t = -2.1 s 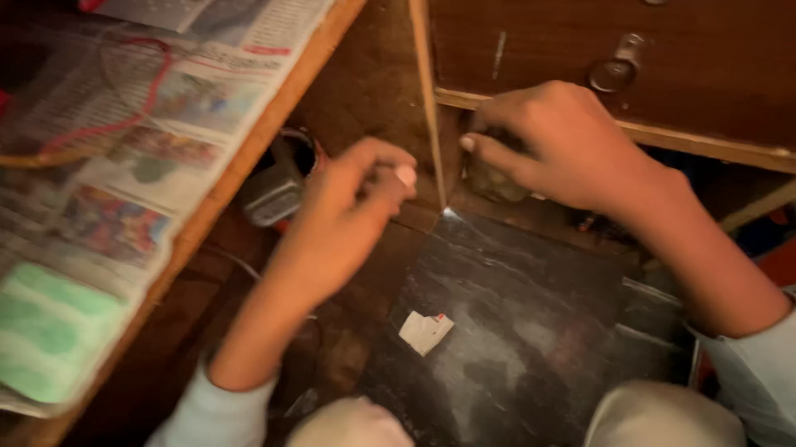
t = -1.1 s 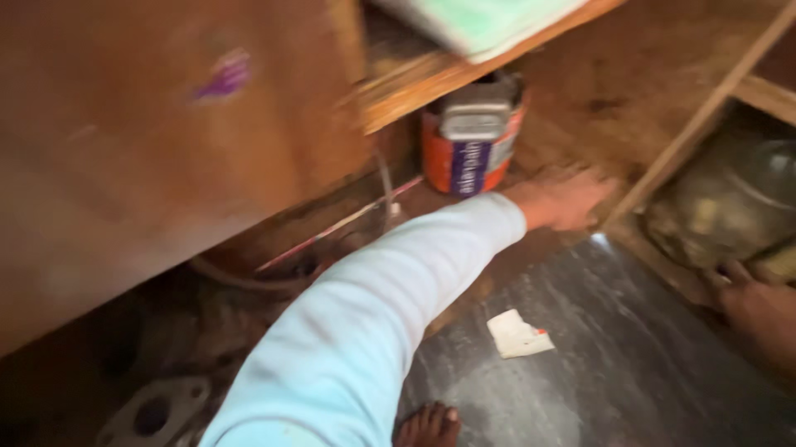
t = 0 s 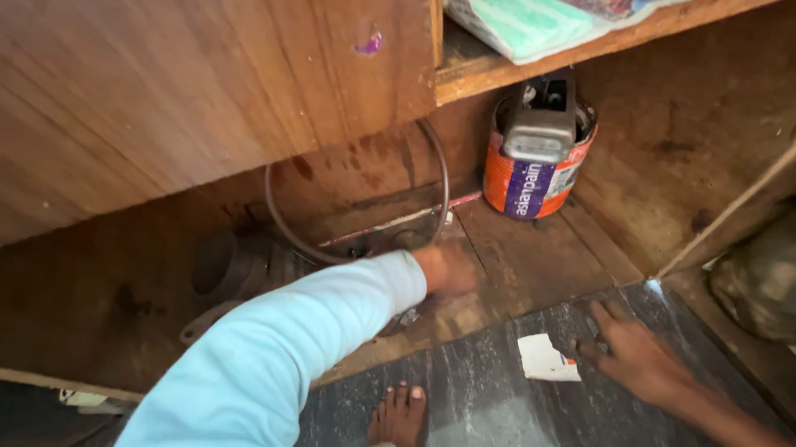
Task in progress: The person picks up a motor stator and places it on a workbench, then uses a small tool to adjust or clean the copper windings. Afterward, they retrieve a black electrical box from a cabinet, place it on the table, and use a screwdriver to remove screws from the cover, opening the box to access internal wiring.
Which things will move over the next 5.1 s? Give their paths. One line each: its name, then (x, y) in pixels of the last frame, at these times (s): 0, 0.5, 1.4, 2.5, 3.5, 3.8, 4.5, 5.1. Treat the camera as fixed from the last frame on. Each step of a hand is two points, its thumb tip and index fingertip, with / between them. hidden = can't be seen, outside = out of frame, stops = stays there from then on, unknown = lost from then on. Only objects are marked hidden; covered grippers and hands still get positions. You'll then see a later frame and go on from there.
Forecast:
blue and black metal electrical box: outside outside outside outside outside outside (680, 296) hidden
left hand: (449, 283)/(447, 280) (392, 241)/(428, 215) (486, 283)/(547, 241) (639, 304)/(656, 295) (722, 380)/(783, 366) outside (744, 314)/(732, 331) unknown
right hand: (577, 344)/(589, 300) (596, 351)/(598, 314) (573, 352)/(577, 324) outside outside outside (712, 301)/(695, 313) unknown

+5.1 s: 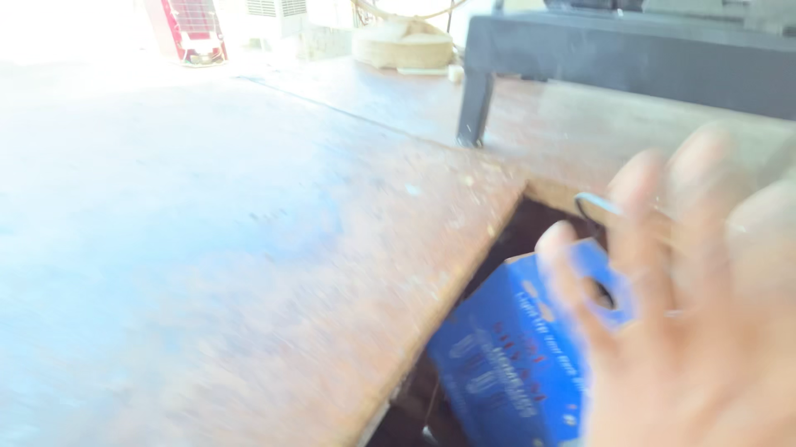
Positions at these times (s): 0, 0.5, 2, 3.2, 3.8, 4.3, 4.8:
blue and black metal electrical box: (525, 354) outside outside outside (252, 137) (217, 185) (130, 86)
black cover plate with white printed diagram: hidden hidden hidden outside (284, 111) (227, 149) (175, 48)
left hand: (755, 292)/(666, 208) outside (280, 154)/(218, 153) (91, 129)/(45, 145) (171, 224)/(197, 228) (189, 229)/(179, 247) (212, 202)/(226, 134)
right hand: (613, 271)/(584, 299) outside/(713, 38) (261, 102)/(293, 108) (85, 169)/(146, 108) (228, 305)/(251, 155) (200, 289)/(213, 175) (229, 251)/(244, 193)

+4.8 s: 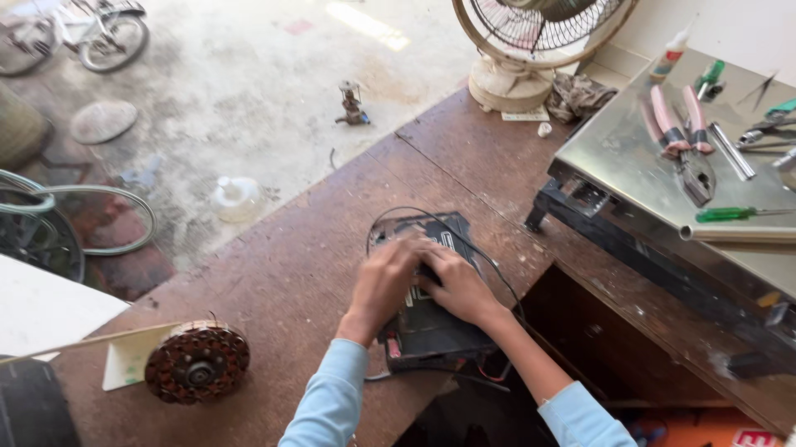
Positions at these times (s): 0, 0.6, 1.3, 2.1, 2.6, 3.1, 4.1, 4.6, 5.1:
green-handled screwdriver: (736, 214) (736, 214) (721, 188) (400, 201) (401, 197) (402, 196) (398, 203) stops
left hand: (411, 264)/(418, 236) (574, 195)/(591, 172) (617, 176)/(630, 171) (384, 236)/(388, 221) (387, 235)/(396, 229) stops
right hand: (416, 283)/(418, 251) (623, 206)/(622, 182) (713, 202)/(703, 188) (411, 194)/(399, 178) (408, 191)/(398, 175) (409, 191)/(401, 174) (404, 194)/(398, 191) stops

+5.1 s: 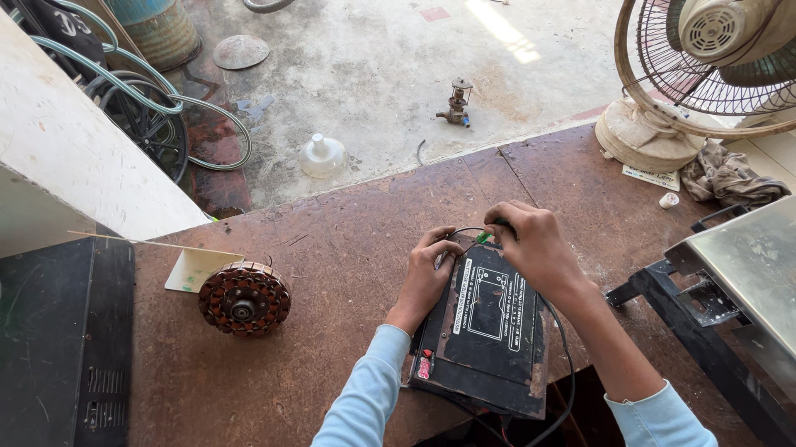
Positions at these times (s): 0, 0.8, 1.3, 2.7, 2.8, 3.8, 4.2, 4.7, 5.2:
green-handled screwdriver: (483, 237) (478, 235) (478, 228) (479, 225) (479, 228) (491, 286) (488, 303) (489, 296) (478, 294)
left hand: (454, 254)/(462, 252) (452, 255)/(459, 252) (451, 255)/(458, 253) (453, 252)/(458, 250) (453, 252)/(458, 250) (450, 242)/(449, 245) (416, 268)/(410, 274) (410, 266)/(402, 262) (430, 302)/(447, 306)
right hand: (491, 229)/(487, 222) (476, 224)/(484, 223) (475, 232)/(482, 231) (477, 228)/(481, 233) (485, 234)/(476, 230) (491, 297)/(484, 287) (488, 317)/(480, 304) (485, 309)/(480, 298) (470, 302)/(476, 291)

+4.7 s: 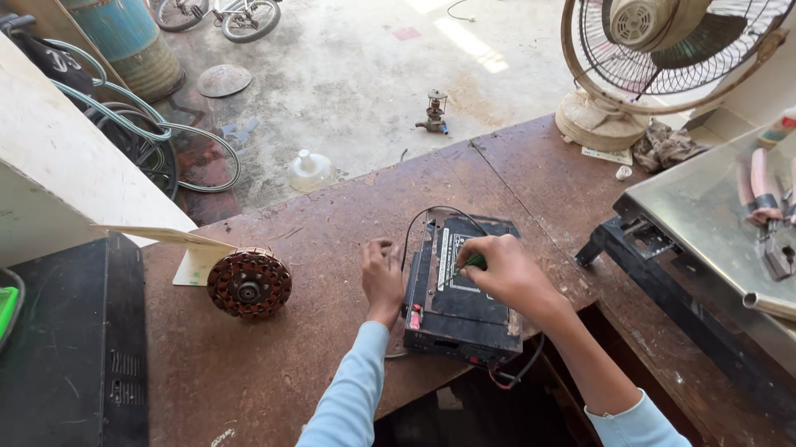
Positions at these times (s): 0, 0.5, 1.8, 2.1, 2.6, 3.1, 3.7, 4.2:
green-handled screwdriver: (469, 262) (459, 261) (447, 271) (446, 275) (447, 263) (448, 269) (454, 261) (451, 259)
left hand: (398, 251)/(391, 249) (419, 279)/(434, 280) stops
right hand: (466, 273)/(461, 265) (453, 268)/(458, 260) (445, 276)/(446, 269) (449, 273)/(471, 267) (445, 269)/(442, 263) (449, 255)/(474, 265) (451, 270)/(447, 264) (445, 263)/(454, 256)

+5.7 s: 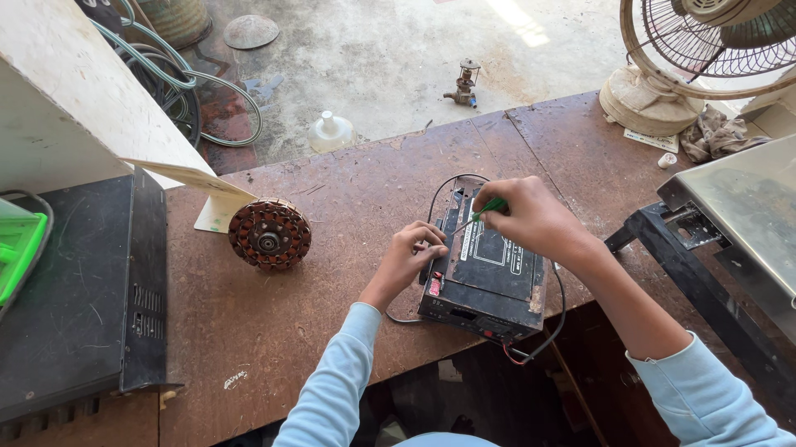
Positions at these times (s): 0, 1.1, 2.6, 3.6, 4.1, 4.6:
green-handled screwdriver: (481, 212) (398, 237) (391, 257) (391, 257) hidden hidden
black cover plate with white printed diagram: (496, 247) (496, 247) (493, 238) (394, 208) (378, 242) (378, 238)
left hand: (445, 248)/(442, 247) (387, 248)/(386, 228) (465, 257)/(446, 248) (351, 206)/(363, 207) (346, 249)/(340, 251) (452, 307)/(445, 274)
right hand: (484, 220)/(478, 214) (398, 235)/(392, 230) (490, 206)/(505, 183) (469, 210)/(469, 184) (470, 292)/(462, 277) (466, 281)/(462, 275)

